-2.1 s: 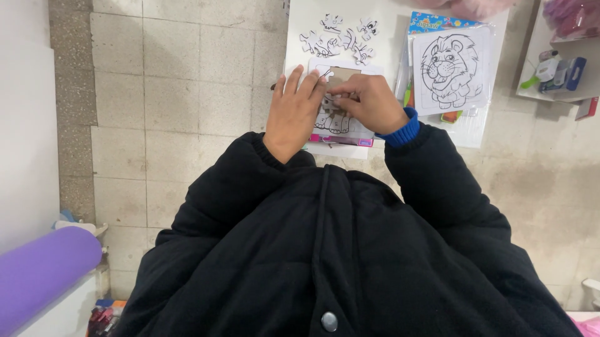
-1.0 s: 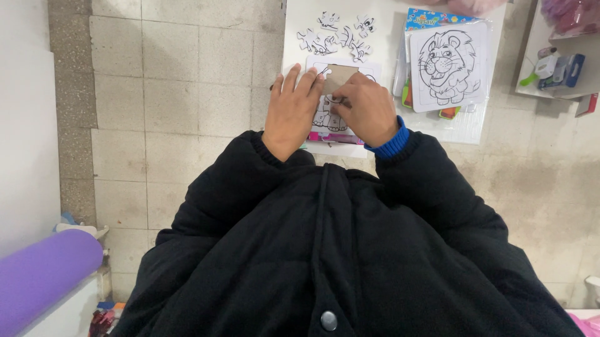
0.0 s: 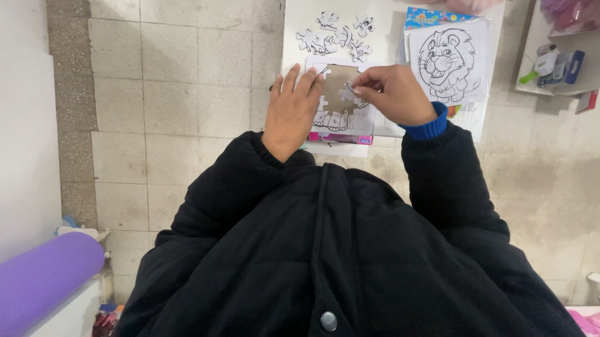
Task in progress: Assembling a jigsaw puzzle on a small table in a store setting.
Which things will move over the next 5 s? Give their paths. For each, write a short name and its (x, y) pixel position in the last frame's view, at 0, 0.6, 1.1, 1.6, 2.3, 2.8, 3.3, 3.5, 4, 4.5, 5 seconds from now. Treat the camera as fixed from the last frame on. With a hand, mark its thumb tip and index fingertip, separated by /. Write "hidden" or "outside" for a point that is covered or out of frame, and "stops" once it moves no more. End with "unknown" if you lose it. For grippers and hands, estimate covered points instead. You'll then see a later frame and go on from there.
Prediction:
white jigsaw piece with black lines: (348, 92) (353, 95) (353, 94) (348, 109) (349, 107) (349, 108) (358, 98) (372, 85) (347, 48) (340, 48) (340, 48)
left hand: (312, 99)/(319, 76) (344, 106)/(347, 87) (342, 102)/(345, 86) (346, 150)/(343, 138) (337, 146)/(337, 143) (336, 146)/(336, 143) (334, 146)/(337, 141) (334, 145)/(338, 140) (338, 148)/(340, 143) (335, 150)/(335, 149) (335, 149)/(337, 147)
right hand: (358, 92)/(357, 86) (362, 99)/(354, 92) (358, 99)/(351, 92) (353, 105)/(351, 99) (354, 101)/(352, 100) (352, 106)/(353, 103) (362, 101)/(367, 96) (374, 88)/(370, 76) (352, 52)/(347, 41) (356, 44)/(356, 21) (346, 43)/(358, 28)

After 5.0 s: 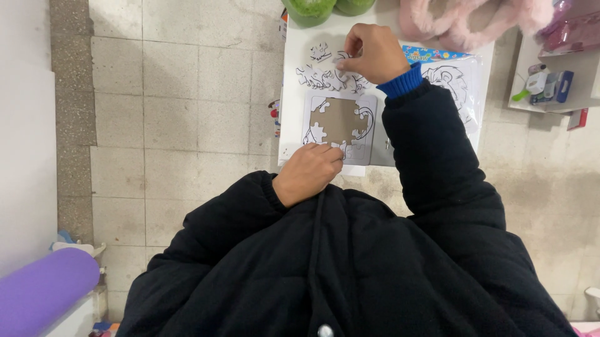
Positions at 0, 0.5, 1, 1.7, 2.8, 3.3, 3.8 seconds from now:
white jigsaw piece with curved lines: (342, 62) (357, 120) (353, 129) (346, 133) (349, 134) (358, 128) (351, 127)
right hand: (340, 67)/(352, 52) (360, 117)/(355, 99) (354, 127)/(350, 116) (345, 129)/(342, 121) (352, 131)/(351, 124) (360, 130)/(354, 123) (357, 126)/(350, 114)

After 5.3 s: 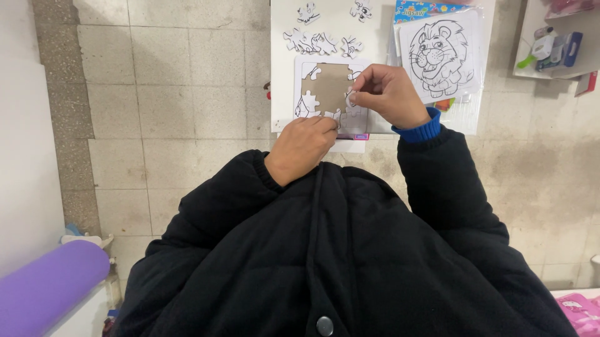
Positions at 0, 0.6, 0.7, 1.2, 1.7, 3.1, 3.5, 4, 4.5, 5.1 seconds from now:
white jigsaw piece with curved lines: (352, 96) (340, 104) (339, 105) (337, 108) (338, 106) (328, 49) stops
white jigsaw piece with black markings: (351, 46) (351, 46) (351, 46) (351, 46) (351, 46) (351, 46) (356, 50) (355, 54) (363, 85) (357, 92)
right hand: (353, 97)/(354, 90) (339, 102)/(336, 95) (336, 102)/(332, 94) (337, 105)/(332, 96) (336, 104)/(333, 96) (347, 60)/(355, 35) (348, 65)/(355, 50) (354, 59)/(354, 45) (371, 83)/(369, 72) (360, 93)/(354, 80)

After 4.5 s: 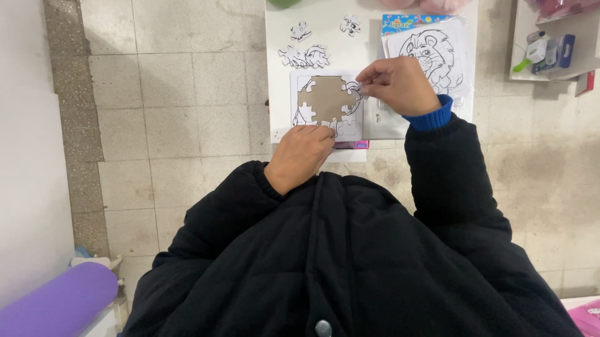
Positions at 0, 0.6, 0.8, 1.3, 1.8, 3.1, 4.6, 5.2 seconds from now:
white jigsaw piece with black markings: (354, 90) (349, 97) (353, 96) (344, 55) (333, 66) stops
jigsaw piece with cartoon eye: (351, 26) (351, 26) (351, 26) (351, 26) (356, 43) (324, 123) (349, 58) (346, 57)
white jigsaw piece with zigzag lines: (300, 32) (300, 32) (300, 32) (300, 32) (300, 32) (300, 32) (300, 32) (298, 45)
left hand: (328, 149)/(328, 146) (330, 152)/(330, 145) (330, 152)/(329, 145) (329, 151)/(331, 148) (327, 151)/(327, 146) (311, 139)/(312, 120) (314, 142)/(312, 126) (314, 141)/(312, 128)
right hand: (363, 89)/(360, 78) (354, 99)/(347, 86) (359, 97)/(351, 85) (353, 56)/(351, 48) (357, 47)/(358, 33) (331, 119)/(329, 115) (356, 55)/(357, 46) (311, 58)/(309, 38)

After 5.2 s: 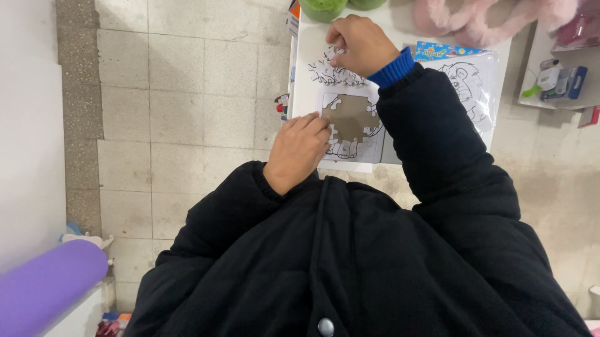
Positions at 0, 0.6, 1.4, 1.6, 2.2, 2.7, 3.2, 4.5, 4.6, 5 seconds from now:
white jigsaw piece with curved lines: (345, 76) (345, 76) (345, 76) (345, 76) (345, 76) (345, 76) (345, 76) (345, 76) (345, 76) (349, 64)
white jigsaw piece with zigzag lines: (334, 54) (351, 124) (339, 128) (337, 127) (336, 126) (344, 127) (347, 122) (370, 75) stops
left hand: (327, 147)/(328, 133) (327, 145)/(329, 130) (323, 143)/(327, 124) (323, 142)/(325, 125) (323, 143)/(326, 126) (331, 143)/(327, 128) (340, 126)/(340, 121) (333, 159)/(349, 152) (333, 159)/(348, 152) (335, 161)/(347, 159)
right hand: (332, 62)/(333, 42) (349, 128)/(339, 113) (343, 127)/(339, 120) (341, 127)/(336, 118) (339, 130)/(333, 120) (351, 127)/(342, 104) (351, 123)/(345, 111) (371, 69)/(368, 59) (367, 63)/(365, 49) (340, 76)/(340, 55)

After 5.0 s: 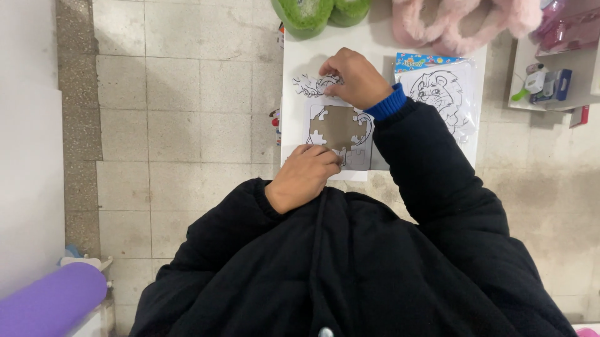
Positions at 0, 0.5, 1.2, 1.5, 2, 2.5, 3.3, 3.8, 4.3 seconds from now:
white jigsaw piece with curved lines: (329, 83) (342, 86) (343, 133) (342, 132) (348, 135) (355, 130) (345, 135) stops
left hand: (325, 175)/(337, 172) (324, 172)/(341, 165) (326, 171)/(340, 158) stops
right hand: (327, 93)/(325, 73) (349, 89)/(346, 79) (347, 130)/(343, 124) (349, 133)/(343, 121) (355, 137)/(345, 125) (359, 138)/(353, 125) (352, 131)/(344, 125) (345, 131)/(343, 124) (342, 135)/(343, 125)

